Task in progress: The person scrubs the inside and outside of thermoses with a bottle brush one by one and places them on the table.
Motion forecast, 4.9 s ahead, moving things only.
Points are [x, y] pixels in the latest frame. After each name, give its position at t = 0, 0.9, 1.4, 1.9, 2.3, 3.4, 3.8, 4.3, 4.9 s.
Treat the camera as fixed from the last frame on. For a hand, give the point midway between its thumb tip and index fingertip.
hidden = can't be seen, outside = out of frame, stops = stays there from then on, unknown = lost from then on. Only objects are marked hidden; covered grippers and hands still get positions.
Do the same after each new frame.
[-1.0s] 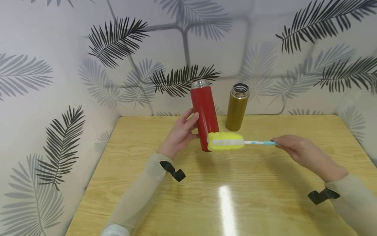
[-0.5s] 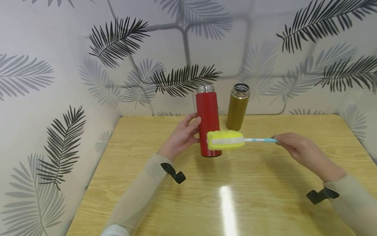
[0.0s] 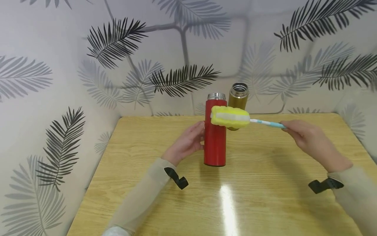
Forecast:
red thermos: [215, 131] [217, 135] [218, 132] [212, 120] [209, 118] [214, 130] [212, 125] [208, 117] [209, 119]
bottle brush with yellow sponge and blue handle: [257, 121] [258, 116] [259, 120] [255, 136] [254, 147] [260, 114] [256, 125] [254, 141] [255, 139]
left hand: [209, 123] [212, 126] [212, 124] [206, 116] [204, 114] [210, 123] [208, 119] [203, 114] [202, 115]
right hand: [276, 128] [276, 126] [276, 129] [274, 137] [273, 141] [279, 121] [276, 130] [274, 140] [276, 136]

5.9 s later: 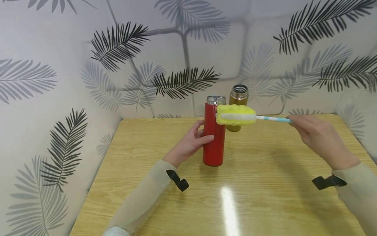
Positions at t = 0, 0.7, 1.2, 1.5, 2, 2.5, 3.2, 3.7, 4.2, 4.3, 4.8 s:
red thermos: [214, 132] [213, 128] [208, 120] [209, 122] [212, 133] [215, 135] [211, 124] [213, 127] [212, 138] [213, 137] [213, 135]
bottle brush with yellow sponge and blue handle: [263, 118] [256, 129] [254, 144] [255, 144] [258, 132] [260, 119] [252, 141] [255, 139] [254, 126] [255, 125] [254, 122]
left hand: [211, 128] [209, 125] [204, 118] [204, 120] [211, 128] [211, 128] [206, 121] [206, 123] [212, 129] [212, 130] [209, 129]
right hand: [283, 122] [275, 133] [274, 141] [274, 140] [275, 132] [277, 126] [269, 139] [270, 136] [272, 128] stops

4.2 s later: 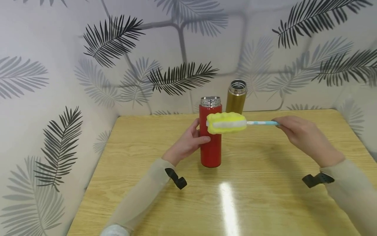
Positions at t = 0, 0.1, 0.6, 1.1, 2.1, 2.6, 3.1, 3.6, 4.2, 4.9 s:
red thermos: [210, 135] [211, 134] [211, 132] [207, 125] [213, 136] [210, 132] [208, 129] [202, 123] [193, 121] [195, 118]
bottle brush with yellow sponge and blue handle: [253, 123] [254, 121] [253, 118] [249, 139] [255, 124] [259, 105] [262, 110] [257, 120] [243, 139] [236, 138]
left hand: [210, 126] [210, 127] [207, 126] [202, 120] [209, 127] [209, 127] [206, 124] [198, 120] [190, 117] [194, 115]
right hand: [270, 124] [270, 123] [270, 123] [266, 135] [271, 124] [275, 117] [277, 119] [276, 128] [265, 139] [257, 138]

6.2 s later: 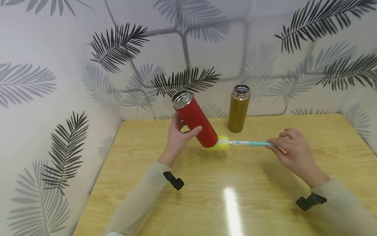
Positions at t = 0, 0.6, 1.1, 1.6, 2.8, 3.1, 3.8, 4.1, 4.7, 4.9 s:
red thermos: [196, 119] [187, 118] [165, 122] [141, 122] [131, 117] stops
bottle brush with yellow sponge and blue handle: [240, 143] [237, 148] [248, 148] [255, 147] [264, 144] [268, 149] [283, 151] [286, 148] [292, 142] [292, 143]
left hand: [195, 117] [188, 118] [168, 121] [147, 120] [132, 116] [134, 121] [187, 119] [200, 119] [224, 111] [231, 107]
right hand: [261, 143] [259, 147] [270, 149] [280, 148] [294, 141] [298, 139] [309, 128] [313, 124] [317, 119] [317, 119]

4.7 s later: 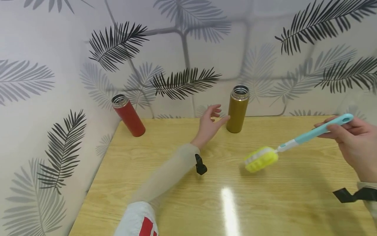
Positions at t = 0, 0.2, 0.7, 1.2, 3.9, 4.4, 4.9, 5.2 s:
gold thermos: [237, 109] [237, 109] [238, 109] [232, 112] [223, 138] [224, 139] [227, 139] [228, 140]
bottle brush with yellow sponge and blue handle: [290, 144] [290, 145] [292, 146] [291, 145] hidden hidden hidden [274, 120]
left hand: [223, 111] [230, 108] [235, 107] [230, 109] [221, 139] [222, 139] [224, 140] [225, 140]

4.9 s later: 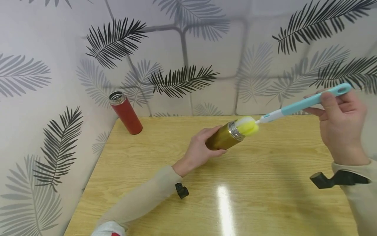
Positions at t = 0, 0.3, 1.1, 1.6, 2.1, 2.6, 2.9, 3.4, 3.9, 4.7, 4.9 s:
gold thermos: [225, 136] [226, 137] [230, 138] [235, 137] [234, 136] [231, 138] [230, 138] [234, 139] [232, 138] [226, 138] [224, 139]
bottle brush with yellow sponge and blue handle: hidden [271, 118] [261, 123] [259, 125] [256, 127] [257, 128] [259, 126] [256, 128] [255, 129] [260, 123] [262, 122]
left hand: [222, 138] [223, 138] [225, 138] [230, 138] [229, 138] [227, 138] [226, 139] [229, 139] [227, 140] [222, 140] [220, 140]

